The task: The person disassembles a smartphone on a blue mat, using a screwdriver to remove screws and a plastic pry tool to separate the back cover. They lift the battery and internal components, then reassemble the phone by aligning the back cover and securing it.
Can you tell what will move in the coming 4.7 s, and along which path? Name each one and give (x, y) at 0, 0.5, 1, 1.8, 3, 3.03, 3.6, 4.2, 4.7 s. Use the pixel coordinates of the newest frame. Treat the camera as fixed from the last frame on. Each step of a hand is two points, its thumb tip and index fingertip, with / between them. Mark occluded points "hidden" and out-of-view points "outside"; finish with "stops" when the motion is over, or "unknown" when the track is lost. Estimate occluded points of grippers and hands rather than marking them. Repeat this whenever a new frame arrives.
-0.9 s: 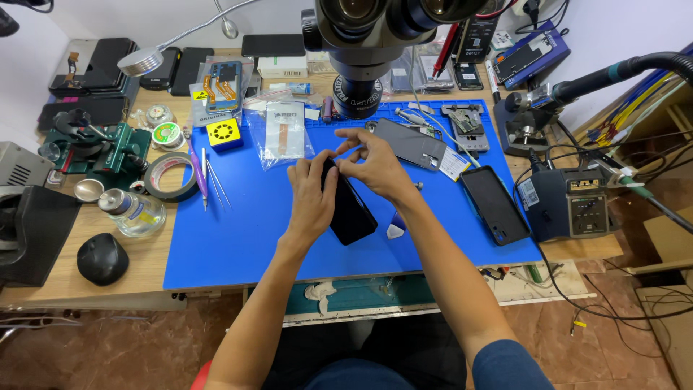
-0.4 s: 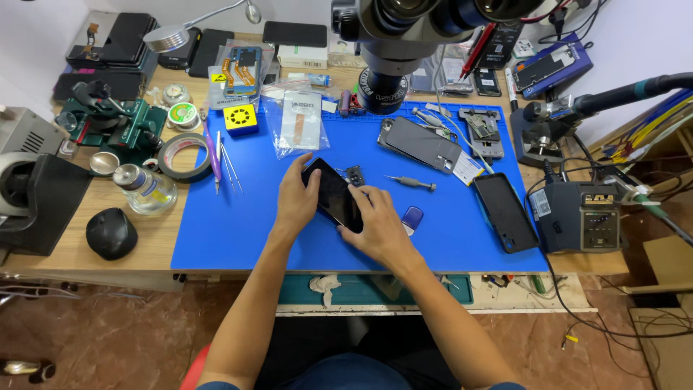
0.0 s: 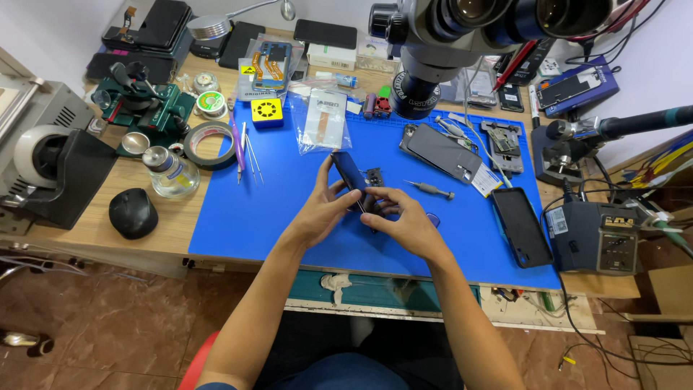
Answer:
smartphone body with black screen and battery: (353, 182) (356, 192) (369, 194) (371, 195) (364, 181) (364, 181) (366, 188) (365, 188) (370, 196)
black hollow phone midframe: hidden (358, 195) (366, 201) (367, 200) (364, 196) (363, 196) (362, 201) (362, 202) (367, 206)
left hand: (359, 195)/(334, 152) (359, 193)/(335, 156) (371, 189)/(345, 160) (377, 182)/(347, 163) (342, 171)/(346, 155) (342, 172)/(346, 155) (333, 184)/(338, 163) (338, 185)/(337, 169) (337, 190)/(344, 172)
right hand: (360, 219)/(365, 187) (365, 211)/(365, 186) (380, 206)/(367, 184) (386, 198)/(373, 184) (379, 198)/(371, 181) (379, 199)/(370, 182) (370, 208)/(360, 191) (375, 205)/(362, 192) (380, 217)/(362, 202)

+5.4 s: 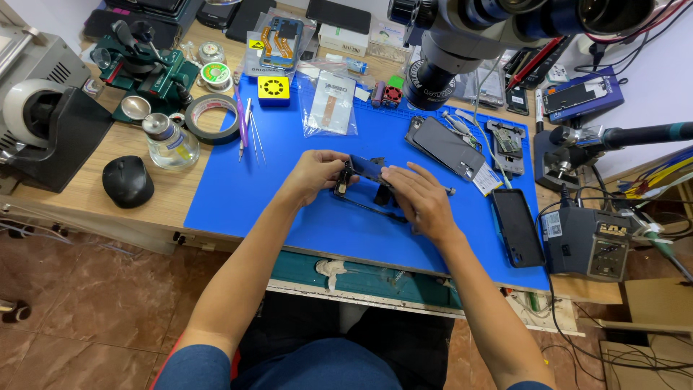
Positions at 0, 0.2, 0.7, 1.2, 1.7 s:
smartphone body with black screen and battery: (379, 174) (397, 161) (451, 164) (409, 185) (384, 172)
black hollow phone midframe: (371, 195) (373, 190) (365, 156) stops
left hand: (343, 168)/(353, 160) (338, 167)/(350, 158) (321, 149)/(329, 135) (354, 143)/(348, 131) (367, 194)/(359, 174)
right hand: (392, 187)/(381, 174) (410, 174)/(405, 158) (460, 175)/(464, 161) (423, 181)/(421, 172) (416, 177)/(407, 164)

